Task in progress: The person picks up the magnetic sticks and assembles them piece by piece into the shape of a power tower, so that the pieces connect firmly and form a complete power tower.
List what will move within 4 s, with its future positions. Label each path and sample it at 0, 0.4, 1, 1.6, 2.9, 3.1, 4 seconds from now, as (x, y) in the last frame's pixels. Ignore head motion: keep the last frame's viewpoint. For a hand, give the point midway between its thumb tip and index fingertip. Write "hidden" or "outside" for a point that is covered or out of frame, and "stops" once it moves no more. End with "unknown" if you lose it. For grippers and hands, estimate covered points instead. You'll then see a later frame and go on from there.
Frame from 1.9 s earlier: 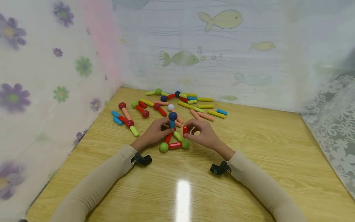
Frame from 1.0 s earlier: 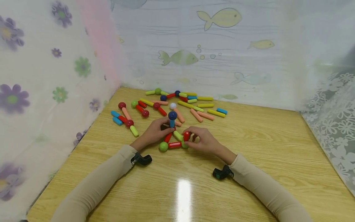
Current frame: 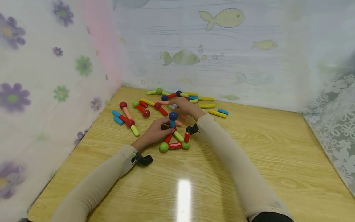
white magnetic ball: (173, 107) (175, 105) (182, 113) (192, 125) stops
left hand: (176, 126) (175, 127) (174, 128) (172, 128) (161, 114) (150, 112) (147, 110)
right hand: (169, 107) (172, 104) (180, 112) (188, 125) (188, 134) stops

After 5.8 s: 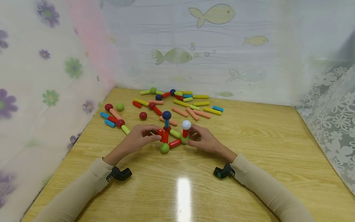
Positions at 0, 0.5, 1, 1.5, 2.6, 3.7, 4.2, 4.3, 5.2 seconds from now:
short red magnetic stick: (161, 134) (165, 140) stops
red magnetic ball: (143, 115) (143, 115) (143, 115) (142, 120) (164, 135) stops
short blue magnetic stick: (218, 109) (218, 109) (218, 109) (218, 109) (218, 109) (220, 108) (186, 112) (180, 118) (176, 130)
left hand: (160, 134) (165, 140) (163, 137) (146, 121) (164, 135) (165, 146) stops
right hand: (183, 137) (183, 137) (184, 138) (183, 138) (183, 138) (218, 107) (188, 113) (182, 118) (175, 131)

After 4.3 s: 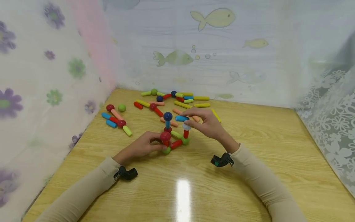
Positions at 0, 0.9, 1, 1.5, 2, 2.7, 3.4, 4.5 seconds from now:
short blue magnetic stick: (182, 118) (178, 130) stops
short blue magnetic stick: (106, 115) (106, 115) (106, 115) (112, 116) (117, 117) (130, 110) (161, 119) (163, 123)
short red magnetic stick: (114, 120) (114, 120) (114, 120) (121, 119) (127, 118) (139, 116) stops
red ball with lime stick: (125, 127) (125, 127) (125, 127) (125, 127) (140, 121) (155, 117) stops
red ball with peach stick: (114, 112) (114, 112) (114, 112) (117, 111) (119, 110) (122, 100) (127, 104) (127, 104)
left hand: (167, 145) (168, 144) (168, 143) (123, 110) (121, 117) (135, 109) (161, 120) (162, 120)
right hand: (183, 119) (176, 132) stops

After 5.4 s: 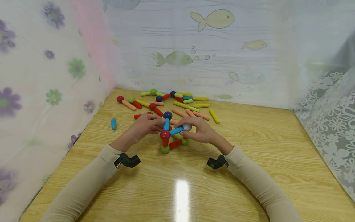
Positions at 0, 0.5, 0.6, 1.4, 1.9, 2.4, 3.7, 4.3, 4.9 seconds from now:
short blue magnetic stick: (114, 124) (115, 124) (113, 121) (173, 108) (179, 119) stops
left hand: (163, 121) (116, 123) (113, 126) (171, 109) (179, 118) (178, 121) (143, 118) (141, 117) (144, 112)
right hand: (176, 131) (183, 125) (184, 124) (185, 117) (184, 126) (183, 126) (184, 129) stops

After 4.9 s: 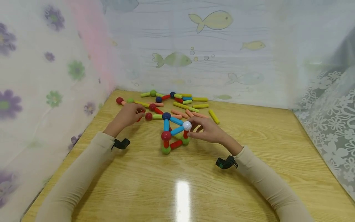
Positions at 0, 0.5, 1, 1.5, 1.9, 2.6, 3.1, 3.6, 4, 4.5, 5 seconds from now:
magnetic stick-and-ball tower: (174, 134) (173, 135) (173, 135) (175, 131) (175, 130) (173, 130) (169, 123) (171, 122) (171, 123) (171, 125) (170, 127)
short red magnetic stick: (186, 134) (186, 134) (186, 134) (186, 129) (186, 129) (186, 128) (177, 131) (176, 130) (171, 134) (170, 135) (165, 137)
white magnetic ball: (187, 126) (187, 126) (187, 126) (188, 121) (187, 118) (187, 121) (178, 123) (177, 122) (171, 126) (170, 127) (165, 129)
short red magnetic stick: (166, 144) (166, 144) (166, 144) (170, 141) (172, 141) (169, 141) (157, 124) (160, 119) stops
red magnetic ball: (166, 136) (166, 136) (166, 136) (170, 134) (173, 133) (169, 134) (157, 116) (160, 111) stops
short blue magnetic stick: (177, 131) (177, 131) (177, 131) (179, 127) (181, 125) (178, 127) (167, 120) (168, 116) (166, 118) (165, 119) (163, 120)
short blue magnetic stick: (166, 125) (167, 126) (167, 126) (168, 123) (169, 123) (167, 124) (166, 111) (170, 108) (171, 110) (172, 112) (172, 114)
short blue magnetic stick: (177, 121) (177, 121) (177, 121) (177, 118) (176, 117) (176, 118) (176, 114) (179, 113) (177, 118) (177, 119) (175, 123)
short red magnetic stick: (139, 111) (138, 117) (138, 120) (138, 123) stops
long yellow magnetic stick: (214, 117) (212, 114) (212, 113) (190, 134) (182, 135) (179, 135) (167, 127) (168, 124) (165, 125) hidden hidden
long peach magnetic stick: hidden (201, 116) (201, 116) (201, 116) (201, 116) (201, 116) (200, 116) (187, 119) (179, 126) (178, 128) (174, 130)
left hand: (144, 113) (141, 120) (155, 123) (170, 131) (171, 130) (169, 131) (156, 126) (165, 123) (166, 125) (167, 126) (164, 127)
right hand: (184, 130) (211, 114) (209, 115) (187, 136) (180, 137) (183, 133) (201, 118) (184, 123) (175, 131) (173, 131) (178, 130)

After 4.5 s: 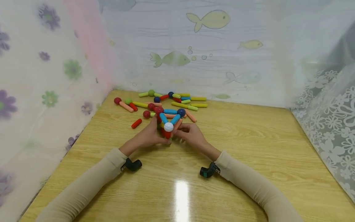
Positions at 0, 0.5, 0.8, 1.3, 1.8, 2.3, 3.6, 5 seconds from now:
magnetic stick-and-ball tower: (169, 125) (168, 126) (167, 128) (160, 128) (166, 126) (165, 127) (167, 126) (167, 131)
short red magnetic stick: (168, 135) (164, 137) (162, 137) (149, 134) (156, 121) hidden hidden hidden
white magnetic ball: (169, 127) (164, 129) (161, 130) (148, 126) (155, 112) (155, 112) (156, 112) (158, 116)
short red magnetic stick: (159, 119) (160, 119) (160, 119) (160, 119) (177, 122) (176, 122) (178, 123) (179, 129)
red magnetic ball: (159, 110) (160, 111) (160, 111) (160, 110) (177, 114) (177, 114) (178, 115) (180, 121)
short blue magnetic stick: (164, 118) (161, 120) (160, 120) (154, 118) (166, 113) (166, 113) (167, 113) (169, 119)
short blue magnetic stick: (170, 112) (170, 114) (170, 115) (166, 118) (171, 121) (171, 120) (172, 121) (172, 127)
short blue magnetic stick: (175, 119) (173, 123) (171, 124) (160, 126) (159, 120) (159, 120) (160, 120) (160, 125)
long peach magnetic stick: (176, 128) (172, 130) (171, 131) (161, 133) hidden hidden hidden hidden
long peach magnetic stick: (191, 116) (191, 116) (191, 116) (191, 117) (191, 116) (181, 125) (172, 130) (171, 135)
left hand: (166, 126) (162, 127) (161, 128) (157, 131) (154, 124) (159, 128) (161, 128) (140, 121)
right hand: (172, 131) (176, 129) (178, 120) (188, 118) (191, 119) (178, 130) (184, 121) (181, 114)

